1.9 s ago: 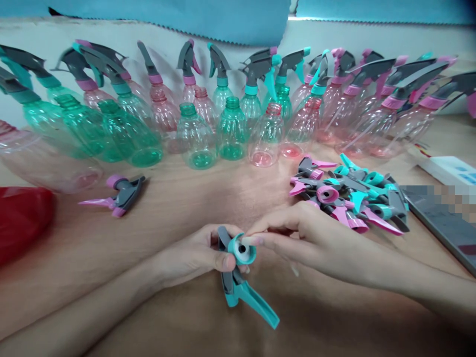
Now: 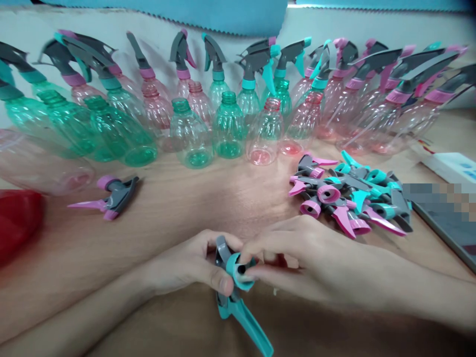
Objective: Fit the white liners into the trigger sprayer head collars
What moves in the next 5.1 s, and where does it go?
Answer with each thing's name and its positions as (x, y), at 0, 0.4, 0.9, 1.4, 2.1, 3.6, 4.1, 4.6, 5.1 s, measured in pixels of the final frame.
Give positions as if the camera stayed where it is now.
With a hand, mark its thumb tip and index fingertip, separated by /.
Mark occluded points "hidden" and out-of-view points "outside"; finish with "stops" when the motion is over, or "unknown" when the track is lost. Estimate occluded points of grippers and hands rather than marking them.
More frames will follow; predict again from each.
teal and grey trigger sprayer head: (234, 281) (232, 285) (228, 267) (225, 272) (242, 283) (241, 314) (242, 311) (248, 315) (242, 312)
white ring liner: (242, 271) (242, 277) (249, 253) (233, 258) (249, 285) (246, 316) (249, 311) (254, 322) (251, 309)
left hand: (238, 303)/(245, 275) (238, 306)/(245, 283) (226, 271)/(243, 245) (225, 286)/(240, 253) (255, 316)/(252, 275) (270, 340)/(258, 305) (270, 333)/(260, 301) (269, 341)/(261, 308) (269, 334)/(261, 305)
right hand: (249, 278)/(245, 282) (246, 277)/(243, 284) (272, 268)/(266, 278) (247, 269)/(247, 275) (269, 290)/(255, 302) (261, 334)/(248, 344) (267, 317)/(275, 349) (279, 315)/outside unknown

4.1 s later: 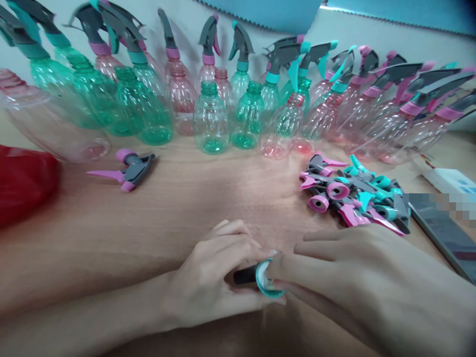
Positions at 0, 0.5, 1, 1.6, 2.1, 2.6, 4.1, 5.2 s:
teal and grey trigger sprayer head: (259, 276) (264, 280) (258, 278) (255, 257) (251, 246) (252, 247) (256, 247) (352, 180)
white ring liner: (266, 276) (270, 286) (266, 276) (263, 266) (260, 253) (259, 257) (260, 253) hidden
left hand: (282, 296)/(277, 268) (280, 304)/(278, 273) (282, 297)/(276, 272) (271, 272)/(269, 260) (259, 252)/(261, 248) (264, 256)/(257, 252) (274, 262)/(264, 246) (125, 168)/(108, 162)
right hand: (285, 279)/(289, 308) (295, 279)/(301, 319) unknown

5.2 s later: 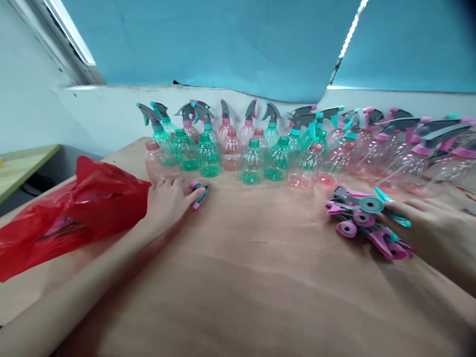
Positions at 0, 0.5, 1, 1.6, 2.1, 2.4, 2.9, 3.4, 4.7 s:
pink and grey trigger sprayer head: (198, 193) (237, 198) (314, 227) (317, 234) (318, 266) (306, 254) (299, 234) (300, 233) (304, 233)
white ring liner: hidden (238, 195) (306, 226) (312, 234) (326, 269) (304, 257) (296, 237) (297, 235) (301, 237)
left hand: (202, 190)/(190, 186) (239, 205)/(239, 191) (314, 235)/(313, 231) (320, 244)/(314, 242) (318, 272)/(335, 262) (301, 261)/(308, 248) (310, 246)/(303, 229) (308, 243)/(302, 231) (318, 247)/(302, 235)
right hand: (386, 217)/(380, 212) (370, 233)/(356, 215) (320, 222)/(315, 200) (327, 256)/(312, 226) (314, 267)/(314, 265) (326, 228)/(313, 217) (316, 245)/(314, 260) (314, 245)/(305, 257) (307, 244)/(303, 242)

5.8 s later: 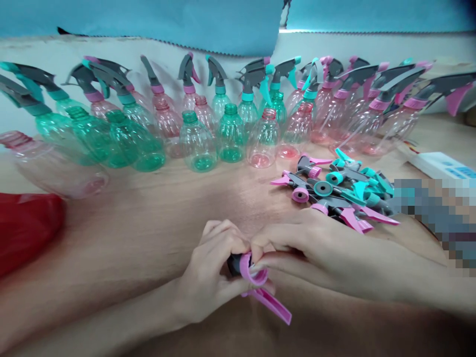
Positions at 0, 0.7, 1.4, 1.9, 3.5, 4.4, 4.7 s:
pink and grey trigger sprayer head: (250, 272) (245, 264) (246, 263) (245, 261) (251, 274) (250, 270) (250, 270)
white ring liner: (254, 268) (249, 266) (249, 260) (248, 257) (255, 267) stops
left hand: (270, 274)/(250, 269) (267, 276)/(257, 251) (271, 286)/(256, 249) (272, 285)/(254, 250) (280, 308)/(258, 261) (273, 282)/(256, 260) (274, 286)/(263, 254)
right hand: (262, 268)/(259, 279) (275, 275)/(262, 289) (269, 279)/(267, 292) (266, 266)/(260, 270) (269, 276)/(262, 288) (257, 269)/(265, 282) unknown

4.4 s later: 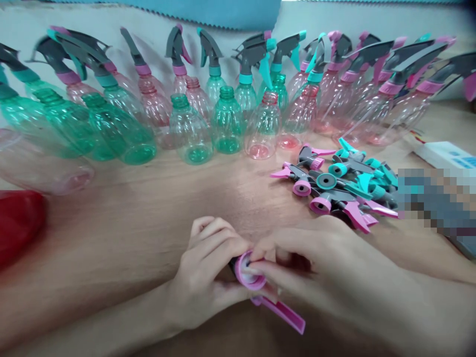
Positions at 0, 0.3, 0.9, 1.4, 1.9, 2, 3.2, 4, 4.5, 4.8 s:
pink and grey trigger sprayer head: (249, 274) (249, 273) (251, 277) (256, 247) (300, 153) (305, 150) (308, 152) (296, 155) (296, 155) (290, 155)
pink and grey trigger sprayer head: (335, 201) (335, 201) (335, 201) (335, 201) (335, 201) (335, 201) (335, 201) (295, 215) (295, 228) (283, 234)
white ring liner: (250, 269) (251, 271) (253, 275) (258, 237) (304, 150) (310, 147) hidden hidden hidden hidden
left hand: (275, 286)/(256, 262) (275, 290)/(263, 255) (280, 303)/(264, 263) (274, 252)/(273, 227) (329, 159)/(307, 150) (331, 154)/(312, 145) (333, 171)/(317, 155) (299, 224)/(287, 203) (285, 233)/(293, 218) (271, 243)/(279, 229)

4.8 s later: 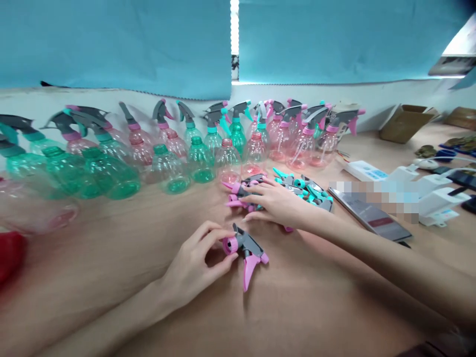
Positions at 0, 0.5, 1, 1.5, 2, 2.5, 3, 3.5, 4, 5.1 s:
pink and grey trigger sprayer head: (251, 181) (252, 182) (259, 180) (271, 192) stops
pink and grey trigger sprayer head: (245, 246) (243, 245) (242, 242) (240, 243) (229, 260) (202, 239) (195, 236) (197, 234) (195, 239) (200, 239)
left hand: (231, 252)/(237, 239) (231, 250)/(236, 239) (230, 248)/(235, 236) (236, 250)/(233, 236) (243, 304)/(229, 246) (215, 251)/(217, 240) (212, 247)/(210, 235) (209, 249)/(211, 236) (215, 262)/(211, 242) (214, 255)/(212, 240)
right hand: (244, 219)/(238, 202) (241, 219)/(233, 192) (264, 180)/(264, 180) (261, 258)/(250, 212) (233, 279)/(228, 258) (222, 250)/(220, 236) (220, 262)/(233, 269) (215, 248)/(212, 258) (215, 261)/(213, 262) (211, 265)/(218, 248)

